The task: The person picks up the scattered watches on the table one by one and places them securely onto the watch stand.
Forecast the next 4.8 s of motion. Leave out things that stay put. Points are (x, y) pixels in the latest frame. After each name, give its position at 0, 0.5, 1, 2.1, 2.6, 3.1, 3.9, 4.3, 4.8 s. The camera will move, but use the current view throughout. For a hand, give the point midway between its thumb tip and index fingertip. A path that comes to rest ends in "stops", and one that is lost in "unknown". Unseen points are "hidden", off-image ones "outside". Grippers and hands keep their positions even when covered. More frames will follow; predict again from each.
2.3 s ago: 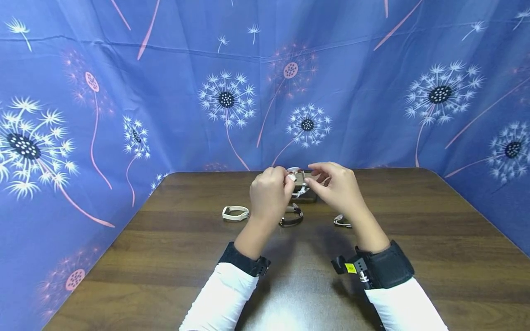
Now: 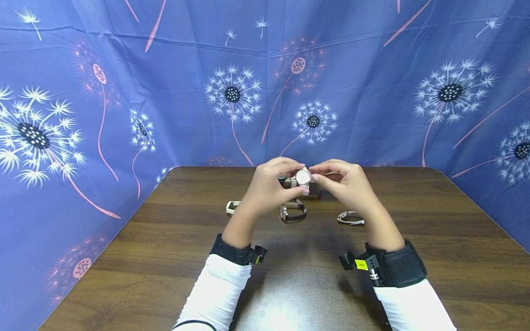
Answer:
small watch with pale pink strap: (303, 179) (269, 171) (251, 168) (262, 175) (266, 176) stops
left hand: (311, 179) (275, 171) (258, 169) (268, 178) (273, 178) (275, 179) (275, 178) (272, 176) (257, 176)
right hand: (318, 174) (337, 172) (342, 178) stops

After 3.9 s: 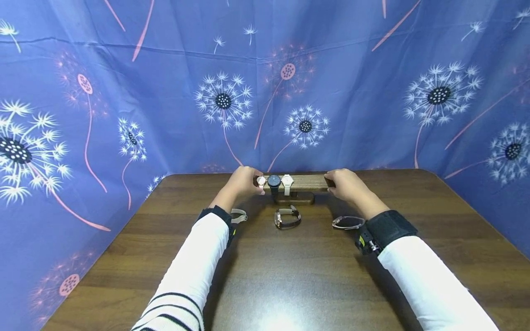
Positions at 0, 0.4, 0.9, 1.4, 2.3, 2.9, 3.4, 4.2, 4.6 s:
white-faced watch with light grey strap: (348, 222) (348, 222) (348, 222) (348, 222) (348, 222) (348, 222) (346, 224) (308, 185) (297, 181)
left hand: (268, 185) (265, 183) (250, 183) (247, 194) (265, 211) (264, 215) (265, 215) (299, 187) (301, 179)
right hand: (333, 183) (333, 185) (335, 184) (339, 194) (341, 209) (352, 218) (350, 220) (325, 179) (311, 184)

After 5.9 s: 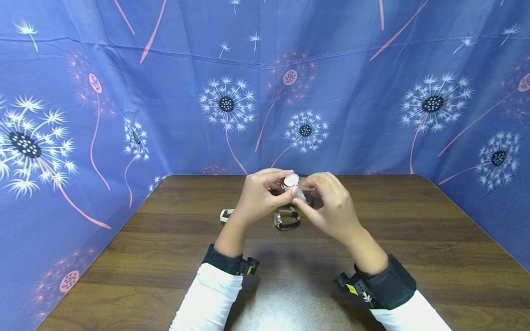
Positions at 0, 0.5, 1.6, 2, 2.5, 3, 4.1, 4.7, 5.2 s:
white-faced watch with light grey strap: (293, 185) (297, 192) (304, 195) (318, 186) (348, 175) (340, 184) (336, 184) stops
left hand: (300, 184) (304, 189) (310, 197) (286, 187) (259, 183) (262, 183) stops
right hand: (305, 191) (305, 191) (307, 194) (322, 185) (354, 174) (346, 181) (342, 186) stops

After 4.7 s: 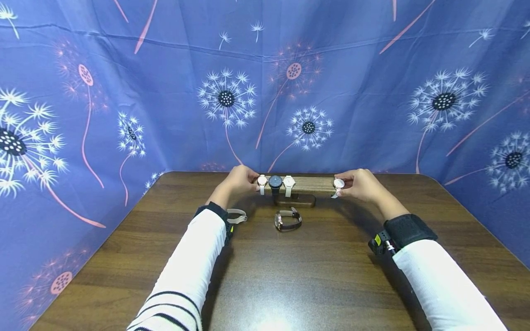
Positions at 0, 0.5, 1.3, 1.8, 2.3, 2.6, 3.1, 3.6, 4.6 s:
white-faced watch with light grey strap: (339, 186) (337, 185) (334, 185) (331, 185) (319, 185) (309, 184) (306, 184) (305, 184) (301, 184)
right hand: (344, 186) (341, 186) (338, 187) (335, 187) (322, 186) (313, 186) (309, 186) stops

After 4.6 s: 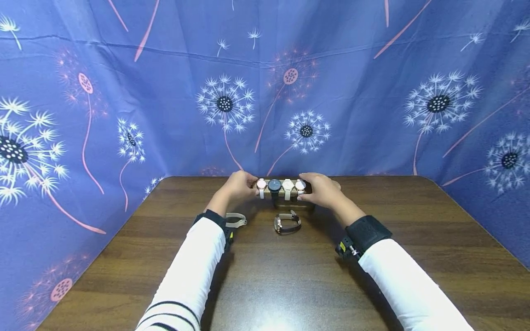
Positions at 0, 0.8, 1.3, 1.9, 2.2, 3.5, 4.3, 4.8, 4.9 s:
large white-faced watch with dark strap: (287, 222) (287, 222) (287, 222) (284, 224) (281, 224) (280, 205) (296, 193) (300, 195) (301, 196)
left hand: (263, 186) (251, 198) (249, 202) (248, 201) (249, 201) (267, 197) (300, 197) (303, 199) (304, 199)
right hand: (305, 187) (316, 200) (305, 214) (288, 220) (284, 223) (285, 209) (301, 197) (306, 198) (306, 198)

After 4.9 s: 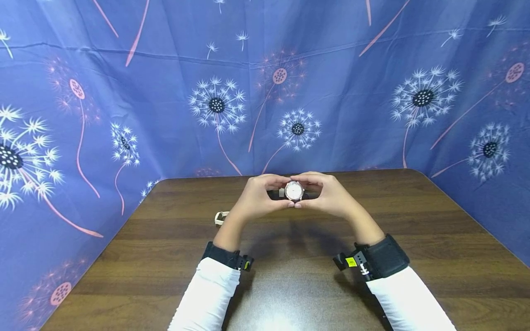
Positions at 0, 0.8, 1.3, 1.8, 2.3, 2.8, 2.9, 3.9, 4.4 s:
large white-faced watch with dark strap: (294, 191) (325, 182) (342, 180) (335, 181) (329, 183) (325, 182) (325, 182) (321, 182) (313, 182)
left hand: (296, 194) (270, 185) (251, 185) (255, 185) stops
right hand: (299, 193) (330, 184) (348, 180) (342, 181) (335, 183) (331, 183) (330, 183) (325, 183) (317, 184)

